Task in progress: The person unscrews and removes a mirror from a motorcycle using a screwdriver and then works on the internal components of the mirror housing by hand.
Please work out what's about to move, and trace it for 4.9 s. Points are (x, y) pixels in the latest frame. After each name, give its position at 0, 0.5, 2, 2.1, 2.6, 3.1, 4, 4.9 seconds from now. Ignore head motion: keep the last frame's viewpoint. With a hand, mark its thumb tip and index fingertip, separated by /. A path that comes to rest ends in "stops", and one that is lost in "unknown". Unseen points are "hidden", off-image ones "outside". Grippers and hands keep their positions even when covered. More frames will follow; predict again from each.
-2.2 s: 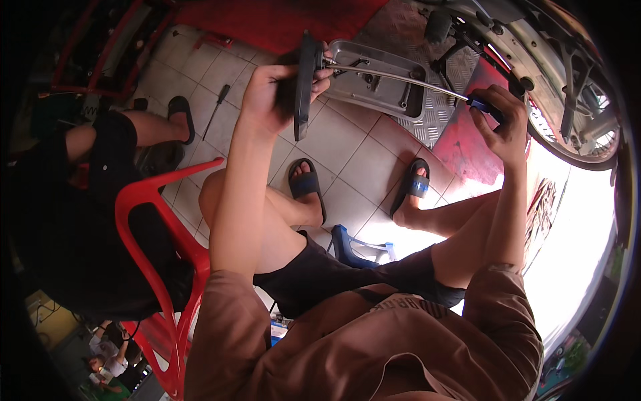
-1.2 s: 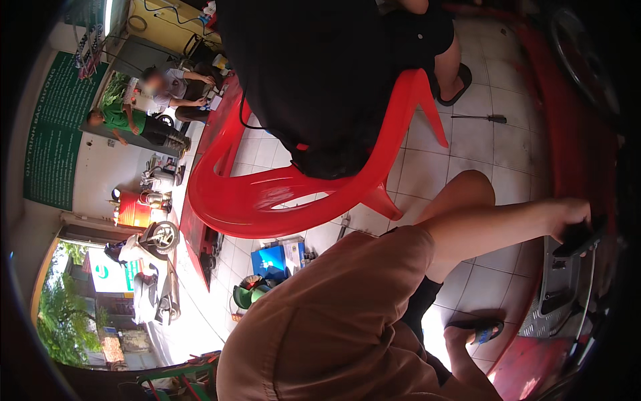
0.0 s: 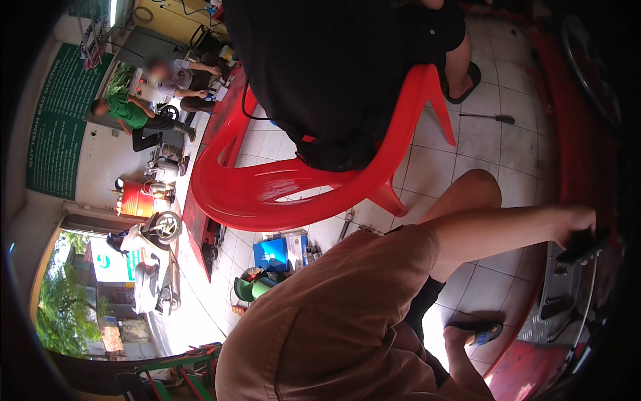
black mirror housing: (582, 247) (582, 253) (578, 236) (579, 242) (579, 241) (574, 235) (571, 232) (566, 231)
long blue-handled screwdriver: (587, 316) (585, 319) (582, 313) (581, 320) (576, 318) (576, 311) (569, 313) (566, 315)
left hand: (600, 232)/(598, 245) (605, 226)/(601, 253) (599, 222)/(601, 241) (600, 226)/(600, 243) (601, 225)/(601, 244) (593, 222)/(595, 237) (592, 217)/(590, 242) (586, 217)/(583, 237)

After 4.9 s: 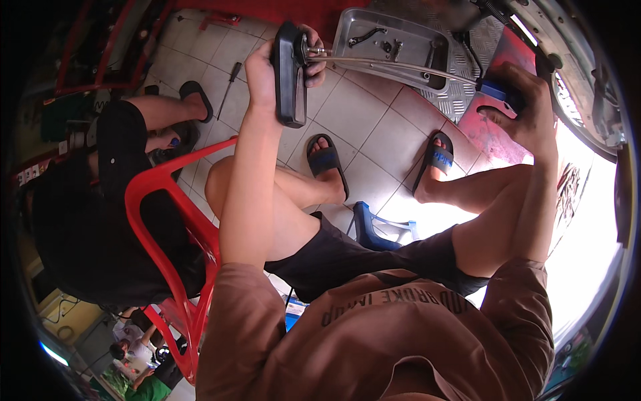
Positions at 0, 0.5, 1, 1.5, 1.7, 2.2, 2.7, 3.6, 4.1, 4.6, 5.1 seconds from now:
black mirror housing: (290, 74) (287, 78) (291, 75) (292, 75) (292, 75) (293, 75) (303, 70) (373, 126) (381, 119) (368, 63) (321, 40)
long blue-handled screwdriver: (429, 70) (426, 65) (428, 63) (428, 65) (428, 63) (428, 63) (496, 52) (465, 7) (312, 12) outside outside
left hand: (280, 37)/(311, 39) (282, 41)/(312, 42) (283, 37)/(312, 38) (286, 37)/(314, 40) (285, 37)/(314, 38) (283, 37)/(313, 39) (288, 19)/(320, 27) (357, 44)/(414, 81) (347, 32)/(380, 55) (339, 9)/(351, 13) outside/(299, 1)
right hand: (488, 100)/(491, 75) (489, 88)/(494, 63) (487, 91)/(492, 69) (485, 89)/(491, 69) (486, 89)/(491, 70) (482, 92)/(486, 72) (511, 73)/(514, 67) (498, 67)/(489, 53) (398, 75)/(402, 41) outside outside

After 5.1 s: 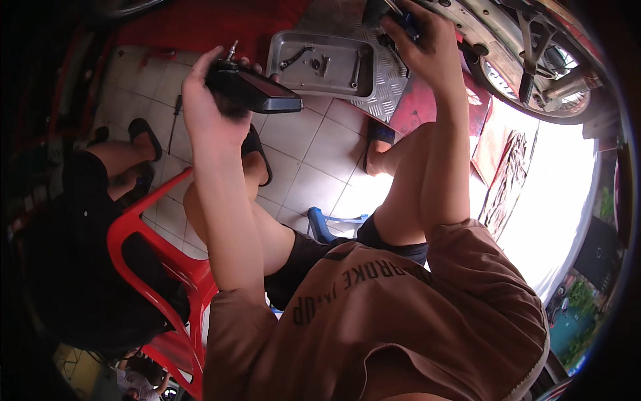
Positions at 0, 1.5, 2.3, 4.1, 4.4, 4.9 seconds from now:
black mirror housing: (253, 88) (201, 80) (204, 86) (246, 66) (247, 65) (242, 60)
curved black slotted mirror arm: (296, 56) (296, 56) (296, 56) (302, 10) (301, 11) (291, 29)
left hand: (221, 54)/(232, 54) (155, 49)/(164, 47) (167, 49)/(182, 45) (234, 23)/(234, 13) (234, 20)/(236, 9) (239, 18)/(236, 6)
right hand: (381, 20)/(390, 10) (363, 91)/(380, 86) (318, 66)/(314, 62) (312, 32)/(314, 22) (311, 33)/(315, 23) (304, 41)/(298, 28)

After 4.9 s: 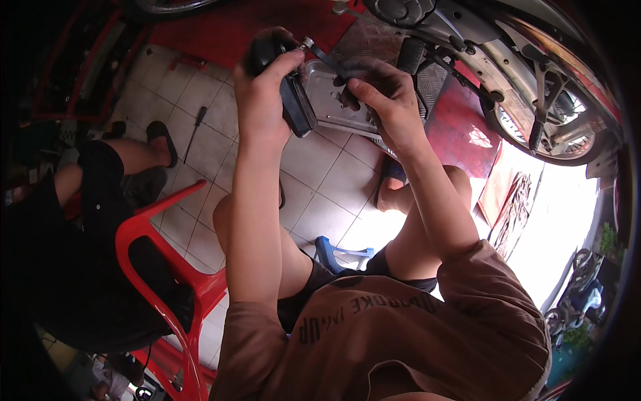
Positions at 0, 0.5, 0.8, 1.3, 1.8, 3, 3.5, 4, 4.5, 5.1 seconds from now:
black mirror housing: (290, 92) (289, 96) (286, 100) (282, 102) (280, 103) (286, 104) (256, 91) (199, 96) (202, 113) (218, 108)
curved black slotted mirror arm: (337, 68) (323, 86) (324, 83) (321, 91) (311, 95) (316, 95) (286, 93) (219, 91) (181, 106) (197, 109)
left hand: (294, 51)/(290, 37) (273, 41)/(279, 35) (280, 59)/(283, 37) (275, 65)/(276, 32) (253, 62)/(272, 34) (267, 59)/(278, 34) (214, 53)/(230, 45) (147, 77)/(162, 65) (154, 86)/(177, 42) (187, 68)/(197, 52)
right hand: (350, 84)/(344, 69) (333, 101)/(330, 75) (333, 98)/(335, 74) (327, 107)/(329, 84) (319, 119)/(321, 94) (321, 112)/(326, 91) (376, 66)/(373, 62) (367, 121)/(375, 119) (346, 109)/(352, 104) (345, 108)/(351, 106)

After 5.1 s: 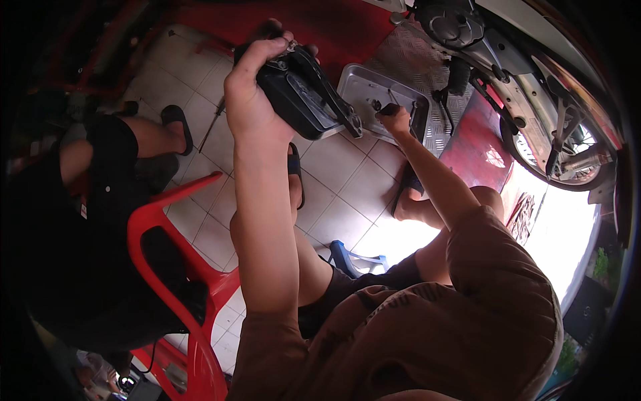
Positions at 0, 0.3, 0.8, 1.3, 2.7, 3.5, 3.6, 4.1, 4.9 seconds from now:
black mirror housing: (296, 94) (290, 96) (290, 92) (290, 95) (349, 104) (382, 119) (380, 119) (327, 89) hidden
curved black slotted mirror arm: (325, 88) (319, 93) (317, 90) (317, 93) (369, 108) (400, 126) (398, 126) hidden hidden
left hand: (272, 40)/(279, 27) (262, 40)/(269, 38) (262, 33)/(273, 28) (269, 38)/(277, 34) (346, 50)/(348, 43) (385, 72)/(384, 66) (382, 70)/(383, 64) (356, 45)/(356, 49) (481, 105)/(471, 102)
right hand: (377, 114)/(382, 113) (383, 122)/(384, 114) (386, 131)/(389, 127) (386, 137)/(381, 131) (463, 68)/(459, 59) (410, 94)/(411, 77) (403, 93)/(403, 76) (363, 65)/(357, 40) (474, 28)/(468, 23)

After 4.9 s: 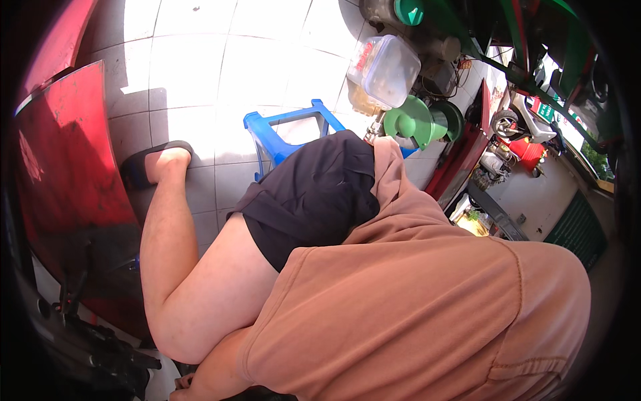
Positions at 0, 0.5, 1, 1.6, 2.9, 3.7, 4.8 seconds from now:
black mirror housing: hidden hidden (215, 359) (235, 366) (231, 367) (229, 364) (220, 351)
curved black slotted mirror arm: hidden hidden (214, 351) (232, 364) (229, 365) (227, 362) (216, 350)
left hand: (121, 348)/(115, 333) (137, 360)/(129, 347) (204, 373)/(195, 372) (222, 380)/(216, 377) (223, 381)/(218, 380) (220, 383)/(215, 378) (214, 370)/(211, 366)
right hand: outside outside (205, 376)/(197, 377) (224, 381)/(217, 380) (228, 386)/(221, 384) (222, 382)/(217, 381) (217, 373)/(214, 376)

